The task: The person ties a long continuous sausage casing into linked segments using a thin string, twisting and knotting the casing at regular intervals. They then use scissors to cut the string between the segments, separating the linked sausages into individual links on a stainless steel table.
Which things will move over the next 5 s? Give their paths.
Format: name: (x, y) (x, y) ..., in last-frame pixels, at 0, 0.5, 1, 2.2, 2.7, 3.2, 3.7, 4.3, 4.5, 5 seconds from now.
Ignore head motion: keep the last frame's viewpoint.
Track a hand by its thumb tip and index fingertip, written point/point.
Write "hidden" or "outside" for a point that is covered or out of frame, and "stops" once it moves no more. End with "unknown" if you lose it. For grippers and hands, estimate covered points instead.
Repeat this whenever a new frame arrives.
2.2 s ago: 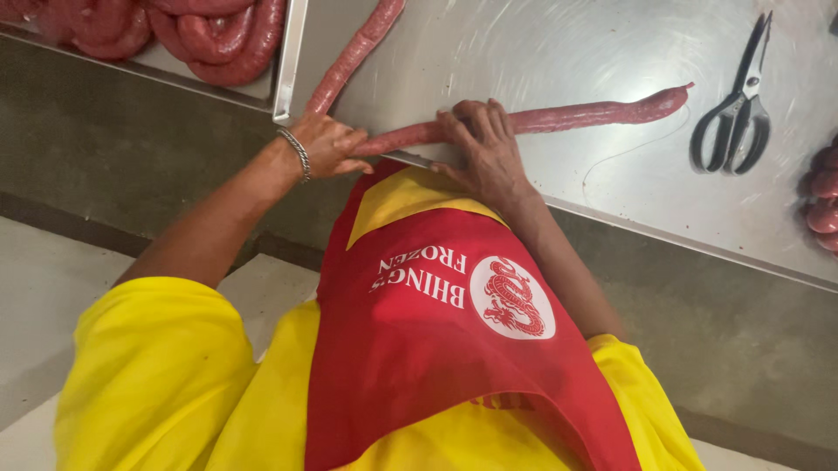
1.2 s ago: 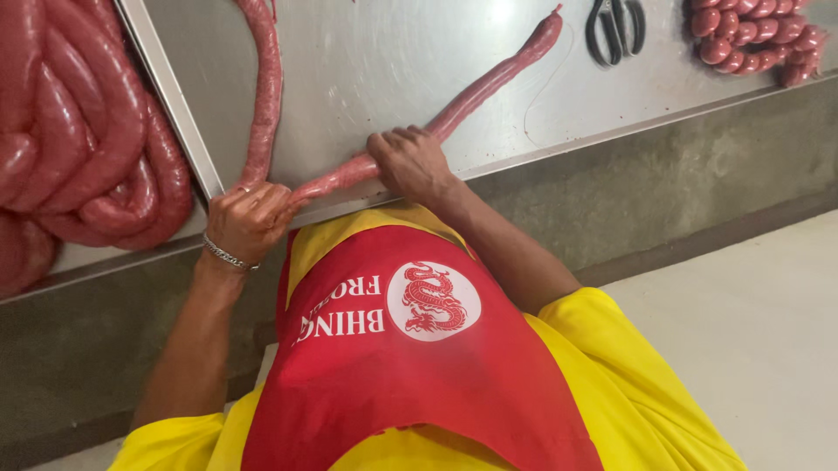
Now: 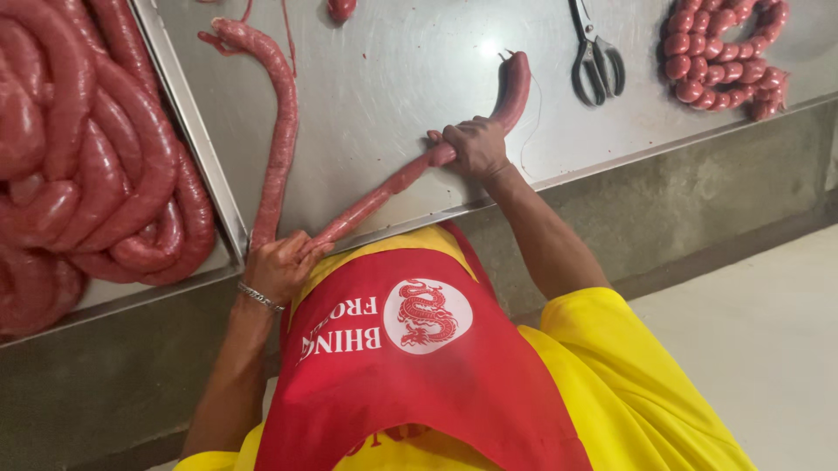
long red sausage: (327, 235) (329, 233) (323, 235) (256, 214) (229, 225) (231, 206) (224, 206) (224, 202) (224, 196) (224, 196)
thin white string: (534, 131) (534, 131) (534, 131) hidden (597, 158) hidden hidden (569, 227) (554, 232) (514, 246)
left hand: (329, 246)/(305, 252) (329, 241)/(322, 242) (325, 241)/(306, 251) (330, 221)/(306, 225) (404, 194)/(375, 154) (425, 147)/(433, 151) (410, 132)/(410, 161) (393, 133)/(411, 153) (399, 166)/(398, 153) (371, 134)/(381, 156)
right hand: (431, 138)/(455, 146) (322, 252)/(286, 195) (362, 173)/(358, 153) (436, 154)/(441, 134) (626, 160)/(614, 166) (492, 130)/(497, 66) (581, 209)/(579, 203) (529, 265)/(532, 274) (551, 203)/(539, 198) (392, 196)/(373, 147)

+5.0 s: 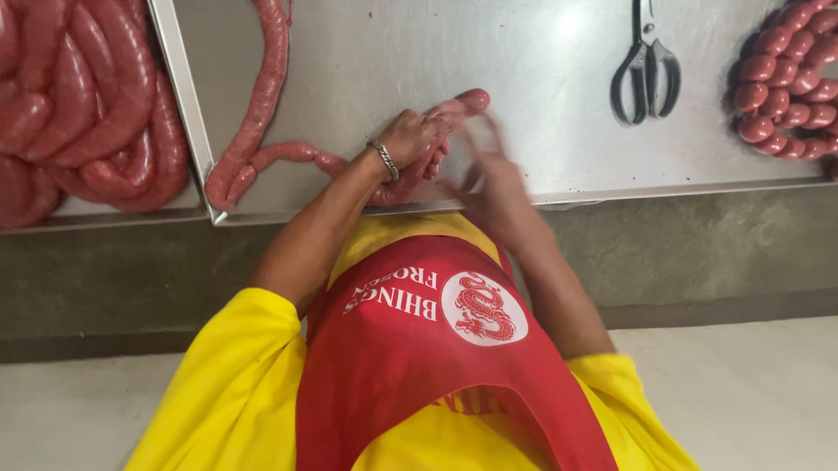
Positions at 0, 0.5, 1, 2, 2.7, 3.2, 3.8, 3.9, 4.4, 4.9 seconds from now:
long red sausage: (291, 152) (283, 150) (288, 159) (276, 184) (290, 177) (303, 184) (295, 194) (296, 190) (297, 190) (288, 183)
thin white string: (559, 253) (509, 259) (527, 180) (615, 237) (592, 238) (571, 240) (517, 193) (517, 193) (497, 152) (462, 185)
left hand: (448, 117)/(452, 140) (442, 124)/(445, 145) (431, 137)/(438, 126) (430, 119)/(439, 135) (442, 127)/(441, 147) (490, 177)/(477, 199) (445, 118)/(456, 105) (444, 121)/(454, 107) (451, 130)/(457, 102) (468, 131)/(451, 142)
right hand: (457, 188)/(452, 137) (533, 275)/(532, 269) (622, 186)/(612, 187) (532, 262)/(531, 262) (466, 200)/(463, 162) (609, 236)/(594, 238) (537, 220)/(529, 213) (534, 212)/(530, 202) (502, 92)/(528, 83) (480, 196)/(480, 193)

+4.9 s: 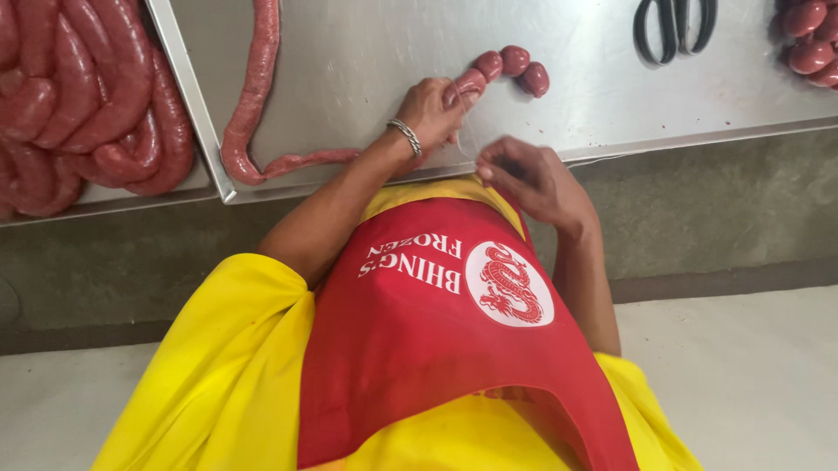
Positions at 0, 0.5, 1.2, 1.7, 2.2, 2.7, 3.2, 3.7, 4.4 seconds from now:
long red sausage: (291, 162) (309, 161) (283, 172) (322, 167) (333, 169) (320, 168) (326, 159) (325, 149) (312, 160)
thin white string: (469, 154) (553, 207) (600, 252) (621, 251) (646, 250) (676, 248) (679, 222) (684, 181) (741, 155)
left hand: (476, 96)/(458, 109) (473, 86)/(463, 123) (442, 79)/(454, 103) (470, 133)/(454, 118) (490, 107)/(466, 96) (460, 103)/(467, 93) (458, 95)/(457, 119) (437, 98)/(441, 126) (414, 118)/(430, 115)
right hand: (489, 166)/(489, 163) (570, 224)/(559, 216) (556, 253)/(554, 258) (553, 115)/(591, 89) (546, 57)/(570, 23) (717, 245)/(713, 232) (541, 53)/(557, 18) (677, 193)/(666, 183) (655, 167)/(640, 158)

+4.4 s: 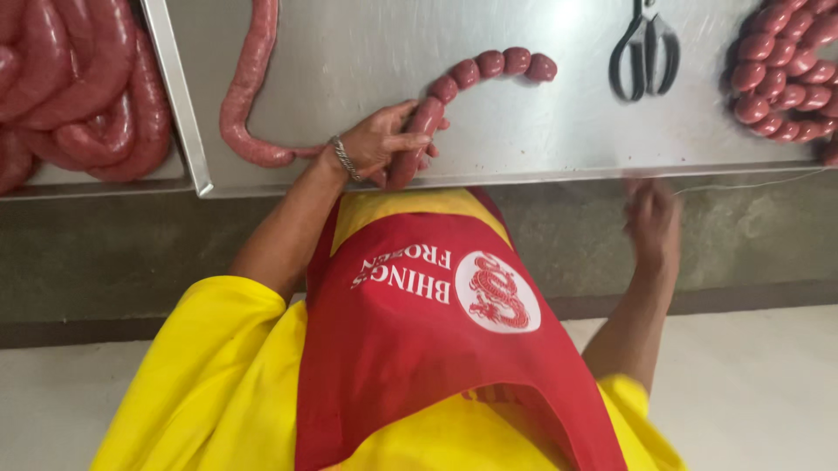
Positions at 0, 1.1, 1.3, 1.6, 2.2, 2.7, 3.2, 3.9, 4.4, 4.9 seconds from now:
long red sausage: (314, 153) (331, 151) (324, 152) (308, 152) (330, 162) (327, 150) (311, 168) (342, 152) stops
thin white string: (707, 187) hidden hidden (603, 236) (710, 181) (620, 210) (544, 234) (598, 233) (653, 232) (650, 244)
left hand: (423, 122)/(436, 121) (441, 95)/(434, 124) (438, 97)/(432, 134) (427, 106)/(426, 126) (428, 106)/(431, 123) (430, 106)/(434, 114) (432, 94)/(434, 108) (423, 84)/(438, 105) (436, 97)/(442, 107) (426, 91)/(433, 102)
right hand: (632, 192)/(620, 183) (483, 174)/(467, 135) (583, 216)/(580, 207) (563, 251)/(559, 247) (630, 165)/(637, 137) (574, 175)/(564, 156) (569, 250)/(562, 263) (474, 118)/(461, 48) (692, 239)/(693, 220) (604, 242)/(599, 251)

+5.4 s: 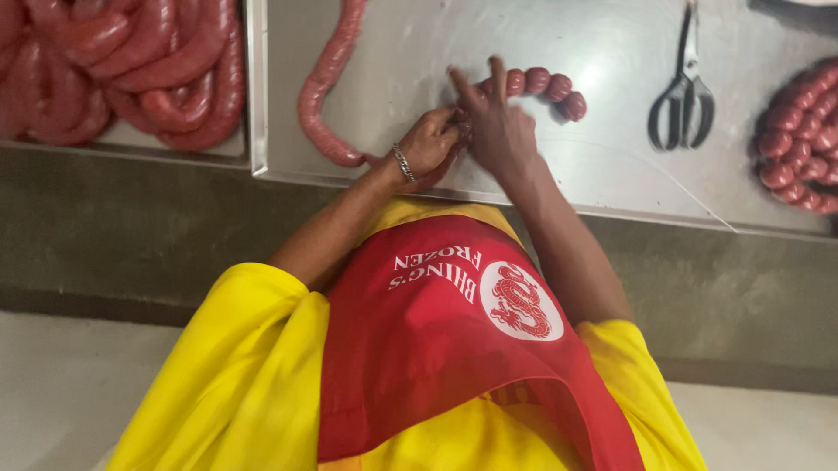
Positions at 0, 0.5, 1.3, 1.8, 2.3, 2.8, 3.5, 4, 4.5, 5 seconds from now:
long red sausage: (375, 161) (369, 168) (370, 170) (389, 179) (373, 155) (419, 174) (422, 190) (409, 168) stops
thin white string: (642, 160) (653, 249) (612, 277) (649, 256) hidden hidden (616, 295) (698, 220) (671, 251) (645, 281)
left hand: (466, 127)/(474, 131) (468, 109)/(471, 130) (463, 141)/(448, 102) (410, 187)/(383, 181) (447, 151)/(431, 122) (477, 111)/(472, 133) (454, 113)/(460, 132) (447, 127)/(451, 137) (452, 111)/(446, 143) (434, 110)/(439, 125)
right hand: (488, 136)/(481, 77) (597, 244)/(594, 223) (605, 290)/(599, 288) (610, 254)/(612, 240) (526, 114)/(539, 92) (474, 172)/(466, 134) (584, 307)/(581, 313) (610, 142)/(629, 117) (599, 216)/(590, 191) (575, 289)/(564, 293)

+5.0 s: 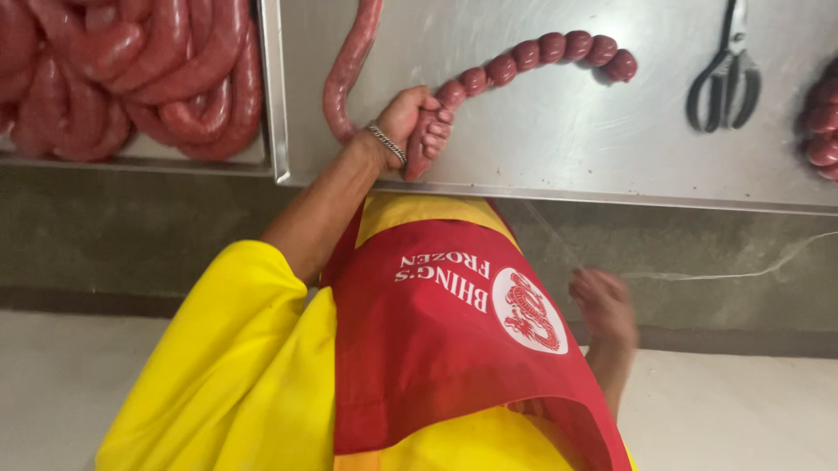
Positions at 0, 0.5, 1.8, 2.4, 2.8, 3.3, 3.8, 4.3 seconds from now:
long red sausage: (419, 157) (409, 149) (431, 114) (425, 102) (429, 99) (433, 101) (444, 121) (445, 137)
thin white string: (652, 276) (682, 168) (574, 224) (594, 245) (608, 259) (626, 278) (583, 266) (587, 262)
left hand: (439, 96)/(444, 112) (441, 103)/(445, 119) (442, 128)/(438, 90) (437, 96)/(438, 119) (441, 94)/(437, 128) (433, 106)/(430, 120) (425, 154)/(426, 98) (414, 189)/(384, 156)
right hand: (580, 282)/(569, 286) (563, 71)/(595, 45) (650, 238)/(648, 228) (583, 42)/outside (503, 172)/(493, 138) (586, 300)/(576, 288) (589, 271)/(582, 276) (597, 264)/(594, 261)

